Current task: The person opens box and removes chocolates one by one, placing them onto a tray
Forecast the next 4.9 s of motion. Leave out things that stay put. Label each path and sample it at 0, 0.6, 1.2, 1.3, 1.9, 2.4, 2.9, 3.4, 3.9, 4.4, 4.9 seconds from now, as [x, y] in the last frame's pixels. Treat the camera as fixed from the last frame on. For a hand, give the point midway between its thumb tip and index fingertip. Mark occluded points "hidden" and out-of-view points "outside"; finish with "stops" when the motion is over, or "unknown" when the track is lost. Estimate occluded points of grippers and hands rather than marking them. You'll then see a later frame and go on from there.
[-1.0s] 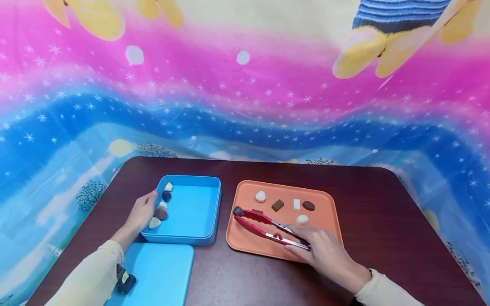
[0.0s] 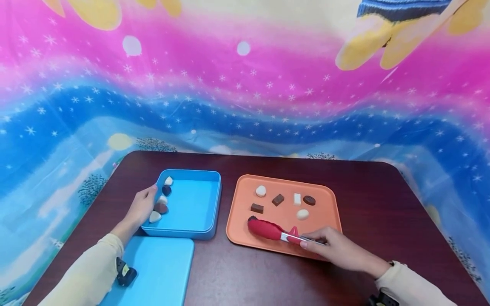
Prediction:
red and steel tongs: [285, 235] [297, 228] [289, 218] [285, 215] [257, 205] [233, 204] [218, 203] [207, 206] [201, 196] [197, 190] [193, 186]
right hand: [300, 244] [313, 236] [304, 224] [300, 220] [274, 212] [248, 212] [234, 210] [224, 208] [216, 201] [210, 193] [206, 191]

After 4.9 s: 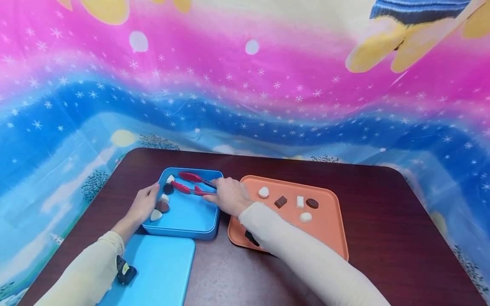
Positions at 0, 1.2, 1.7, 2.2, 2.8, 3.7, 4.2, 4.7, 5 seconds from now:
red and steel tongs: [196, 185] [191, 188] [197, 189] [204, 192] [222, 204] [266, 215] [296, 222] [312, 231] [313, 237]
round white chocolate: [170, 178] [169, 179] [173, 177] [178, 178] [192, 186] [232, 194] [260, 198] [277, 207] [278, 214]
right hand: [208, 190] [202, 194] [210, 196] [219, 199] [237, 213] [280, 225] [310, 232] [327, 243] [327, 249]

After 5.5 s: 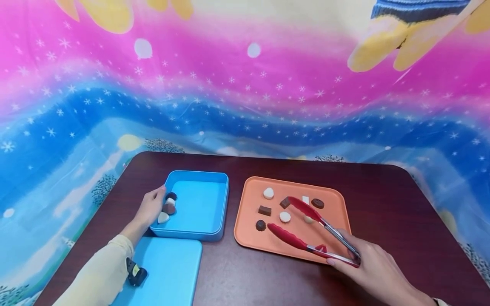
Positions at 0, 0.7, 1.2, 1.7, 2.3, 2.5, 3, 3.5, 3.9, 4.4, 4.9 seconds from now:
red and steel tongs: [318, 235] [279, 222] [244, 213] [215, 208] [205, 198] [201, 198] [195, 195] [197, 192] [205, 197] [213, 201] [225, 207]
dark teardrop chocolate: [171, 196] [171, 196] [171, 196] [171, 196] [171, 196] [171, 196] [174, 192] [178, 186] [183, 189] [190, 191] [201, 197]
right hand: [332, 245] [293, 230] [258, 221] [231, 214] [217, 204] [214, 203] [206, 200] [209, 198] [216, 203] [226, 209] [239, 217]

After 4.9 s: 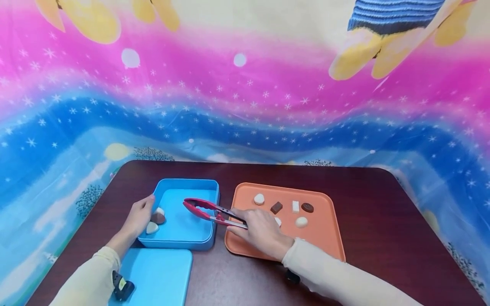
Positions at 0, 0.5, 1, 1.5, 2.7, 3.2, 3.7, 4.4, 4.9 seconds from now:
red and steel tongs: [215, 213] [228, 216] [244, 219] [265, 223] [315, 241] [322, 246] [317, 238] [275, 225] [256, 216]
dark teardrop chocolate: [191, 203] [202, 203] [218, 206] [237, 207] [285, 220] [298, 230] stops
right hand: [229, 223] [243, 225] [259, 227] [279, 232] [331, 251] [338, 256] [329, 245] [289, 236] [272, 227]

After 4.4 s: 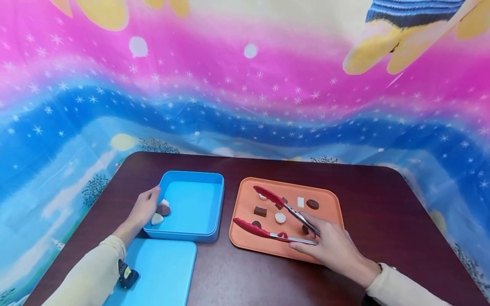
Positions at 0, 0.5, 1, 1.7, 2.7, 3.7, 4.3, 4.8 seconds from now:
red and steel tongs: [281, 221] [261, 211] [254, 208] [233, 209] [210, 211] [177, 220] [179, 218] [188, 212]
white teardrop chocolate: [157, 218] [157, 218] [157, 218] [157, 218] [157, 218] [157, 218] [157, 216] [166, 206]
oval milk chocolate: [163, 210] [163, 210] [163, 210] [163, 210] [163, 210] [163, 210] [167, 206] [175, 201]
right hand: [295, 232] [277, 223] [268, 216] [248, 218] [221, 212] [196, 219] [198, 219] [205, 216]

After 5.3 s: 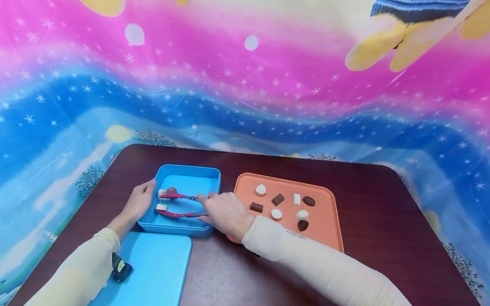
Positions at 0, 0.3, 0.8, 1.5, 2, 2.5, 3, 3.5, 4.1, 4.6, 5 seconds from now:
red and steel tongs: [184, 206] [183, 209] [187, 209] [197, 205] [204, 202] [214, 202] [226, 205] [246, 207] [280, 214] [312, 220] [334, 223]
white teardrop chocolate: [162, 207] [161, 206] [163, 204] [169, 198] [175, 192] [184, 189] [194, 191] [213, 189] [247, 193] [277, 195] [298, 196]
right hand: [200, 210] [200, 213] [203, 214] [213, 211] [221, 210] [230, 210] [243, 214] [262, 217] [297, 225] [328, 230] [348, 235]

